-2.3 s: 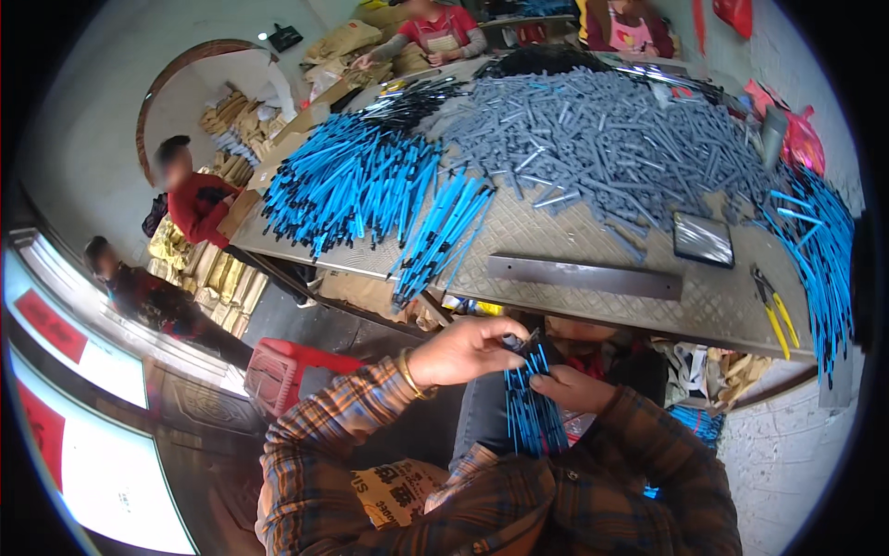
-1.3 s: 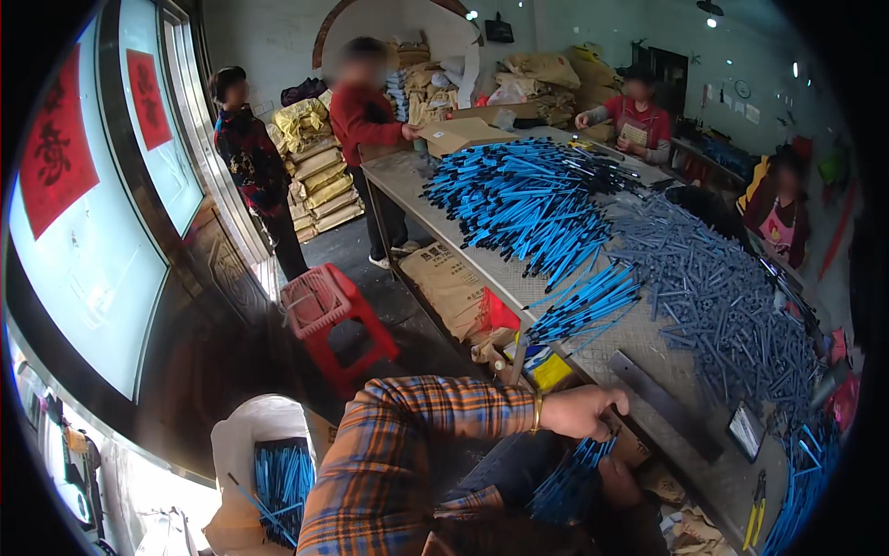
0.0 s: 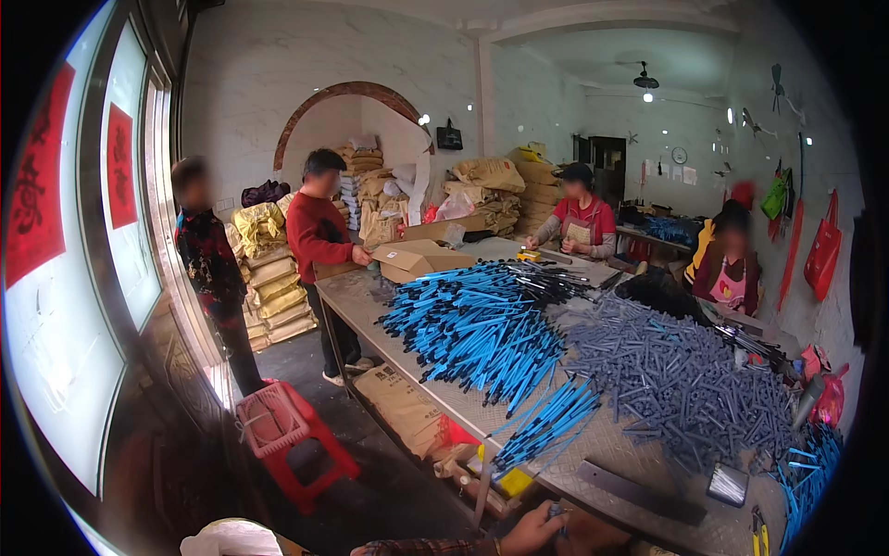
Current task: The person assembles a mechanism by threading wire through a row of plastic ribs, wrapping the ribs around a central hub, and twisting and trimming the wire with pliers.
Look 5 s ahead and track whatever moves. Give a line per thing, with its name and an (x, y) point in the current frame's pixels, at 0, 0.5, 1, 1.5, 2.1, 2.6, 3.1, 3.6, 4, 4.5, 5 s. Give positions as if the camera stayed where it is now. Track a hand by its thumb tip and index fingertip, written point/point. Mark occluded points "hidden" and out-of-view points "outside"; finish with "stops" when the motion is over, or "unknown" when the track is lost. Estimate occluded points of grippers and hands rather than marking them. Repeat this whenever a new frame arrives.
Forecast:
bundle of blue ribs with gray hub: (557, 524) (546, 548) outside outside outside outside outside (585, 553) outside outside outside
left hand: (563, 519)/(558, 513) (554, 502)/(557, 503) (561, 518)/(568, 518) (573, 524)/(577, 523) (575, 539)/(572, 532) (581, 541)/(573, 538) (569, 540)/(562, 538) (596, 542)/(590, 537) outside/(581, 550) outside/(582, 550) outside/(588, 543)
right hand: (551, 545)/(546, 538) (554, 532)/(552, 527) (558, 548)/(557, 547) (560, 555)/(566, 555) outside outside outside (610, 551)/(614, 539) (597, 555)/(602, 547) outside/(598, 554) outside/(605, 555)

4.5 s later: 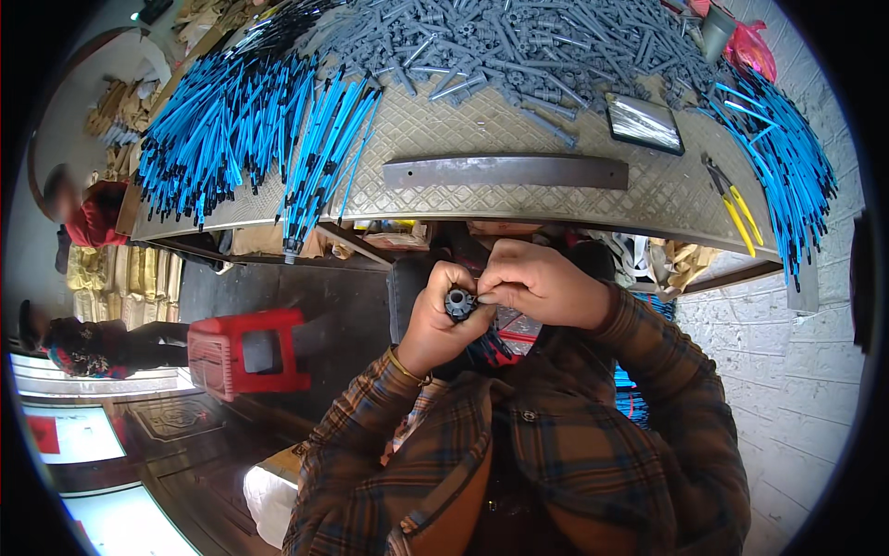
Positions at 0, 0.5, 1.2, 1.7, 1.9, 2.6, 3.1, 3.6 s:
bundle of blue ribs with gray hub: (472, 320) (464, 302) (485, 296) (486, 320) (469, 319) (474, 323) (478, 316) (492, 310)
yellow-handled pliers: (732, 202) (732, 202) (721, 179) (720, 242) (535, 263) (528, 287) (540, 276) (562, 291)
left hand: (489, 308)/(468, 289) (490, 296)/(472, 272) (510, 277)/(493, 270) (503, 301)/(486, 292) (499, 316)/(486, 296) (499, 323)/(494, 295) (501, 317)/(492, 303) (513, 316)/(500, 298)
right hand: (491, 299)/(491, 289) (496, 298)/(500, 289) (726, 195)/(735, 178) (693, 236)/(692, 206) (594, 249)/(584, 235) (579, 278)/(569, 265) (583, 282)/(574, 271) (590, 328)/(582, 306)

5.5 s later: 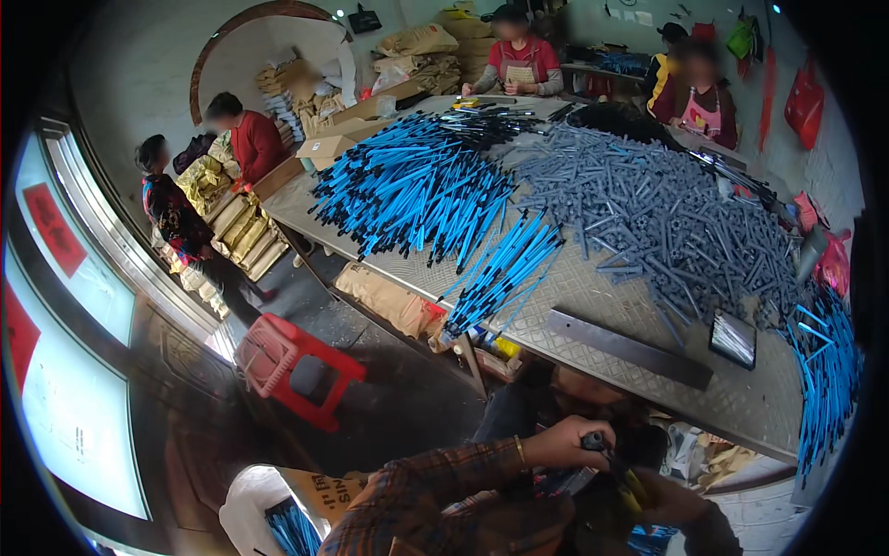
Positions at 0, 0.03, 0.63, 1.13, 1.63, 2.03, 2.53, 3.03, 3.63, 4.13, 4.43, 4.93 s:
bundle of blue ribs with gray hub: (583, 453) (581, 451) (583, 457) (585, 456) (582, 454) (579, 454) (577, 460) (576, 457) (580, 449) (563, 450) (561, 452) (549, 461)
yellow-handled pliers: (626, 482) (626, 479) (628, 488) (629, 476) (626, 471) (614, 484) (617, 485) (613, 479) (628, 462) (620, 438) (581, 454) (570, 457)
left hand: (594, 473)/(612, 449) (593, 472)/(611, 447) (598, 474)/(607, 453) (601, 469)/(612, 449) (592, 474)/(606, 454) (586, 482)/(608, 453) (588, 486)/(604, 461) (593, 475)/(603, 463) (604, 459)/(608, 450) (586, 429)/(601, 405) (582, 440)/(604, 414) (557, 470)/(573, 421)
right hand: (625, 523)/(613, 507) (629, 511)/(622, 492) (634, 502)/(633, 474) (632, 506)/(630, 477) (631, 500)/(631, 466) (624, 500)/(614, 501) (630, 502)/(620, 505) (614, 496)/(609, 498) (628, 480)/(635, 472) (606, 465)/(611, 453) (570, 465)/(575, 453) (555, 467)/(559, 450)

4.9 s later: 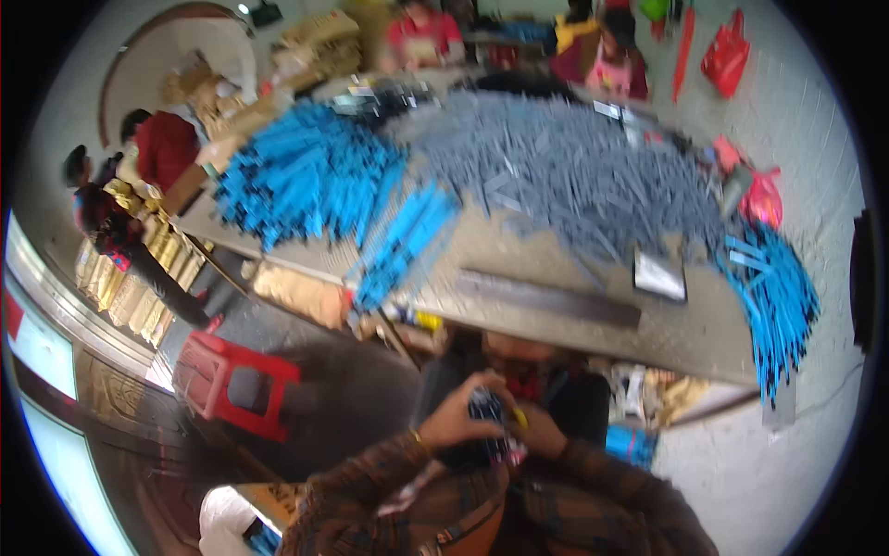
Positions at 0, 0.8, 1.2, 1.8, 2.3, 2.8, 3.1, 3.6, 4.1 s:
bundle of blue ribs with gray hub: (490, 423) (482, 401) (498, 414) (494, 418) (487, 402) (489, 409) (484, 402) (487, 400) (497, 414)
yellow-handled pliers: (515, 413) (540, 406) (524, 381) (517, 385) (511, 366) (519, 368) (543, 409) (543, 407) (549, 415)
left hand: (501, 430)/(506, 378) (494, 403)/(491, 387) (512, 417)/(512, 399) (512, 417)/(517, 397) (508, 413)/(503, 394) (507, 412)/(503, 397) (501, 408)/(497, 392) (504, 411)/(505, 392) (518, 417)/(511, 402)
right hand: (502, 426)/(503, 408) (545, 430)/(538, 411) (518, 415)/(522, 387) (516, 409)/(518, 390) (512, 395)/(512, 385) (520, 399)/(518, 378) (556, 430)/(546, 408) (553, 434)/(539, 409) (559, 437)/(557, 426)

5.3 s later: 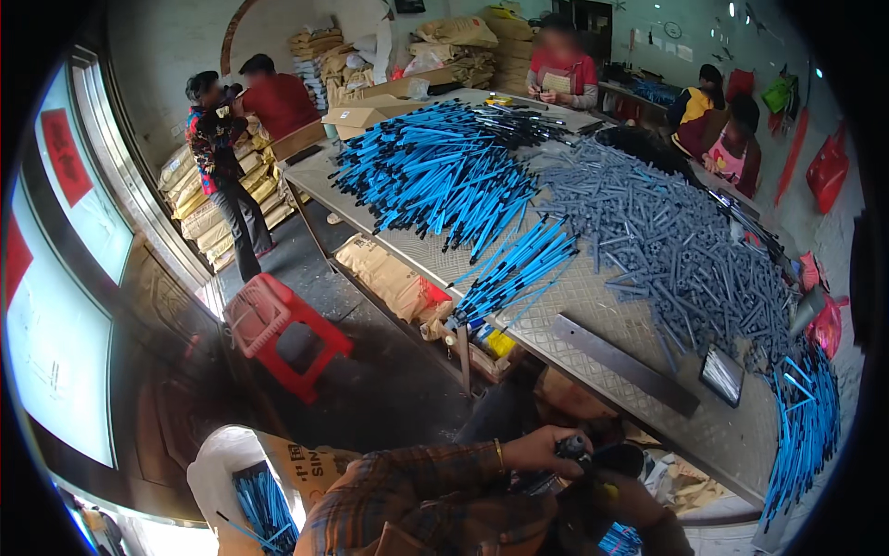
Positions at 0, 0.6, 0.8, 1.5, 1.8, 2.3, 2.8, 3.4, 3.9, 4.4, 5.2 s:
bundle of blue ribs with gray hub: (564, 457) (573, 464) (574, 468) (575, 470) (571, 462) (569, 464) (568, 472) (560, 473) (554, 476) (549, 456) (544, 461)
yellow-handled pliers: (600, 482) hidden hidden hidden (606, 487) (597, 501) (599, 503) (590, 511) (592, 511) (593, 480) (597, 486)
left hand: (576, 478)/(585, 460) (586, 481)/(590, 466) (579, 490)/(586, 475) (575, 496)/(587, 480) (579, 486)/(591, 468) (576, 490)/(588, 473) (572, 493)/(582, 477) (568, 489)/(591, 469) (564, 495)/(587, 476) (555, 478)/(572, 462) (551, 482)/(565, 465)
right hand: (590, 507)/(585, 490) (605, 508)/(607, 491) (604, 512)/(605, 491) (597, 519)/(580, 505) (607, 502)/(611, 479) (595, 513)/(593, 498) (597, 525)/(579, 518) (592, 522)/(576, 519) (600, 515)/(582, 517) (597, 498)/(587, 506) (593, 502)/(585, 506)

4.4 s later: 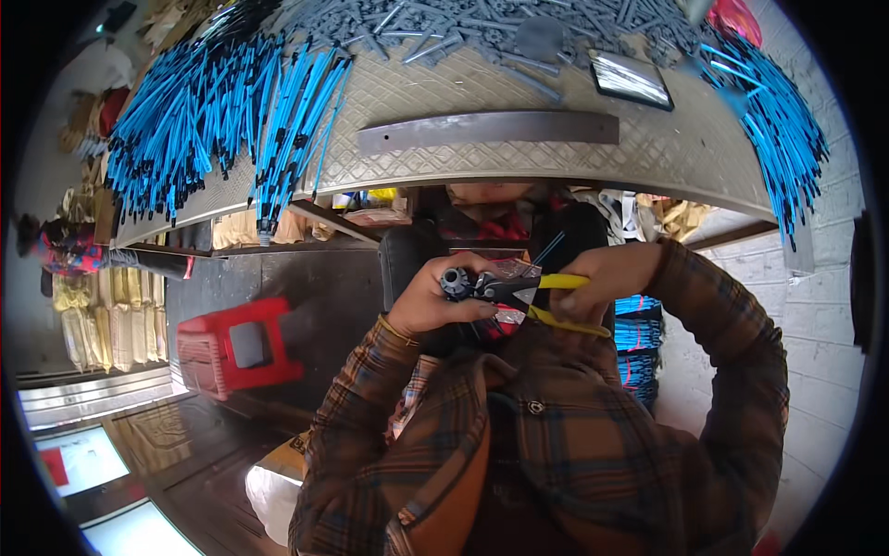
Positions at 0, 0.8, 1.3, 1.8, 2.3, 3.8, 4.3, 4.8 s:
bundle of blue ribs with gray hub: (464, 295) (464, 303) (464, 305) (468, 304) (475, 296) (505, 290) (414, 289) (428, 344)
yellow-handled pliers: (535, 295) (545, 300) (537, 299) (528, 289) (546, 279) (743, 178) stops
left hand: (491, 315)/(497, 282) (491, 321)/(493, 289) (492, 315)/(490, 293) (479, 300)/(476, 270) (495, 297)/(492, 277) (530, 270)/(530, 250) (262, 249)/(281, 225) (362, 280)/(387, 267)
right hand: (559, 308)/(558, 317) (555, 318)/(555, 320) (543, 327)/(552, 317) (539, 315)/(553, 297) (554, 312)/(568, 293) (601, 426)/(555, 501) (486, 284)/(460, 213) (481, 376)/(435, 331)

